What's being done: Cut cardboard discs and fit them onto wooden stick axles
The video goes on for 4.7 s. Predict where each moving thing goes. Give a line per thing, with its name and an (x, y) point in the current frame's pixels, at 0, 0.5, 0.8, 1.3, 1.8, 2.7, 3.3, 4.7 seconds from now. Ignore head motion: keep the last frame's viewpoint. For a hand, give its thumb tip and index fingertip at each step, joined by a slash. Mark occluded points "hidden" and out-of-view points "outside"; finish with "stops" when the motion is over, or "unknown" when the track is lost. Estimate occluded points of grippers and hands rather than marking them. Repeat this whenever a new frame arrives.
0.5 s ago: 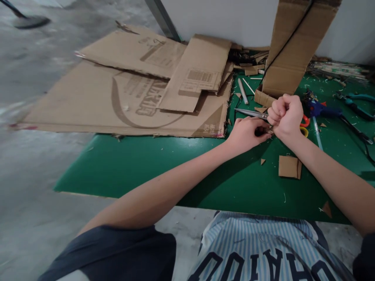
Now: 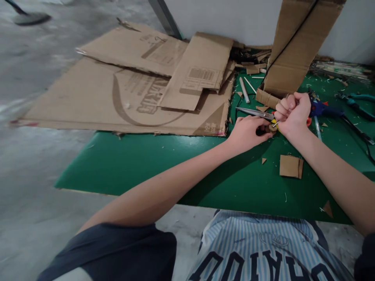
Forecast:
left hand: (270, 135)/(269, 130) (270, 135)/(267, 133) (270, 134)/(265, 133) (268, 135)/(268, 129) (271, 134)/(270, 129) (267, 136)/(263, 133) (269, 136)/(265, 133) (256, 129)/(256, 113)
right hand: (298, 80)/(295, 108) (278, 82)/(280, 116) (268, 84)/(277, 115) (284, 91)/(290, 105) (287, 94)/(295, 106) (263, 102)/(274, 127) (268, 100)/(277, 124) (245, 96)/(261, 110)

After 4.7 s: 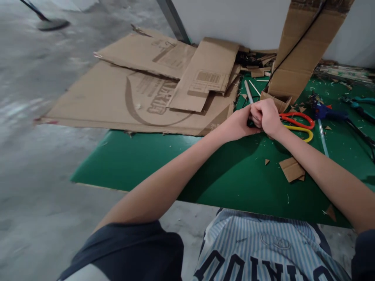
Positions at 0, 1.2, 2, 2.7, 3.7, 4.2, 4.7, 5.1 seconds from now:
small round cardboard disc: hidden (277, 117) (266, 111) stops
left hand: (259, 131)/(260, 115) (269, 127)/(269, 111) (266, 106)/(260, 108) (269, 112)/(269, 111) (266, 110)/(264, 116) stops
right hand: (250, 99)/(265, 112) (298, 74)/(301, 99) (266, 108)/(267, 111) (263, 104)/(270, 118) (261, 100)/(273, 115) (263, 101)/(272, 113) stops

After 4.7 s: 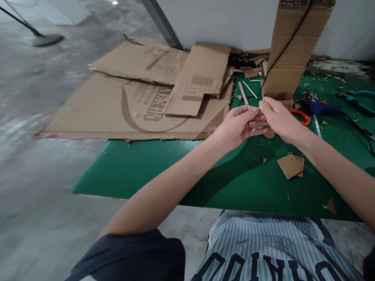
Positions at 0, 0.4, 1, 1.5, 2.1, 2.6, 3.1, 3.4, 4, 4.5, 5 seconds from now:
small round cardboard disc: (260, 112) (260, 111) (260, 112) (259, 110) (258, 115) (264, 116) (264, 117) (266, 122) (263, 125) (263, 123) (266, 118)
thin wooden stick: hidden hidden hidden (259, 113) (258, 107) (264, 113) (264, 117) (266, 122) (263, 125) (264, 124) (270, 109)
left hand: (257, 109)/(259, 114) (258, 109)/(259, 114) (261, 115)/(260, 116) (255, 113)/(257, 111) (253, 119)/(256, 118) (264, 124)/(264, 121) (262, 129)/(261, 132) (259, 125)/(265, 124) (255, 128)/(260, 126) (256, 128)/(260, 126) (254, 134)/(252, 130)
right hand: (255, 100)/(264, 112) (256, 100)/(263, 111) (259, 106)/(268, 118) (261, 112)/(264, 113) (262, 117)/(261, 117) (270, 122)/(265, 125) (269, 127)/(265, 129) (270, 126)/(266, 125) (268, 127)/(265, 128) (267, 127)/(266, 132) (271, 120)/(266, 122)

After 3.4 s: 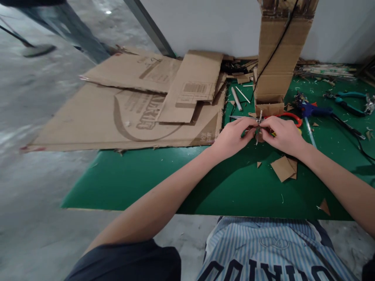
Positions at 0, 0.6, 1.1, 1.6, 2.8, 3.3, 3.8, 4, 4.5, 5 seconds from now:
small round cardboard disc: (258, 126) (256, 129) (257, 128) (259, 123) (259, 121) (262, 121) (260, 120) (260, 120) (253, 120) (254, 124)
small round cardboard disc: hidden hidden hidden (251, 135) (248, 117) (249, 114) (255, 119) (257, 120) (250, 117) (251, 121)
thin wooden stick: (259, 126) (256, 129) (257, 128) (262, 114) (263, 122) (264, 121) (264, 121) (264, 121) (260, 124) (257, 126)
left hand: (252, 129)/(258, 128) (248, 132)/(254, 130) (249, 132)/(253, 130) (248, 139)/(247, 134) (247, 122)/(248, 117) (249, 122)/(252, 112) (256, 129)/(257, 113) (257, 132)/(261, 115) (250, 123)/(252, 114) (253, 124)/(255, 121)
right hand: (263, 130)/(259, 129) (261, 131)/(259, 132) (260, 131)/(260, 136) (263, 124)/(259, 126) (262, 124)/(259, 125) (261, 123)/(262, 121) (260, 120)/(265, 121) (259, 119)/(265, 121) (254, 127)/(254, 120) (257, 127)/(257, 121)

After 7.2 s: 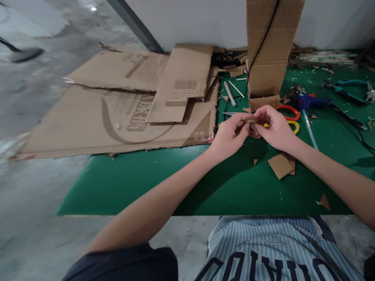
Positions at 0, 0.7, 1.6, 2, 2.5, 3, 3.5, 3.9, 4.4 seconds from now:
small round cardboard disc: (252, 123) (253, 122) (258, 117) (254, 117) (255, 119) (255, 121) (255, 125) stops
small round cardboard disc: (250, 120) (252, 119) (246, 120) (244, 119) (239, 112) (240, 112) (241, 114) (242, 116) (243, 118)
thin wooden stick: (255, 128) (256, 127) (271, 111) (266, 118) (260, 119) (257, 122) (250, 120) stops
left hand: (249, 126)/(255, 121) (251, 126)/(253, 116) (245, 128)/(246, 114) (244, 127)/(245, 113) (242, 121)/(239, 104) (241, 120)/(241, 106) (240, 123)/(245, 113) (240, 126)/(245, 115) (240, 125)/(246, 116)
right hand: (248, 126)/(256, 120) (253, 122)/(258, 117) (255, 112)/(259, 111) (251, 118)/(258, 114) (256, 125)/(254, 119) (251, 126)/(254, 115) (248, 131)/(249, 117) (251, 130)/(249, 123) (249, 132)/(249, 122)

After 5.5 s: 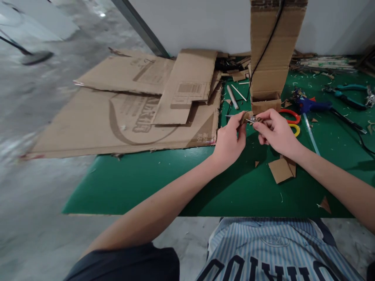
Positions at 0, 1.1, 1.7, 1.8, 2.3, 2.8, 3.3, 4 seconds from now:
small round cardboard disc: (260, 123) (255, 122) (258, 128) (259, 129) (257, 131) (256, 131) hidden hidden
small round cardboard disc: (245, 118) (244, 115) (248, 122) (248, 125) (250, 127) (250, 128) hidden hidden
thin wooden stick: (253, 122) (253, 121) (264, 131) (264, 131) (257, 130) (256, 130) (262, 131) hidden
left hand: (242, 126)/(245, 114) (241, 122)/(244, 112) (247, 130)/(253, 121) (248, 131)/(255, 121) (249, 132)/(255, 123) (250, 132)/(256, 124) (251, 132)/(255, 124) (251, 136)/(257, 128)
right hand: (250, 124)/(257, 124) (253, 128)/(252, 119) (261, 116)/(254, 125) (260, 117)/(253, 126) (255, 124)/(247, 124) (255, 124)/(247, 126) (256, 128)/(249, 128) (253, 128)/(252, 128)

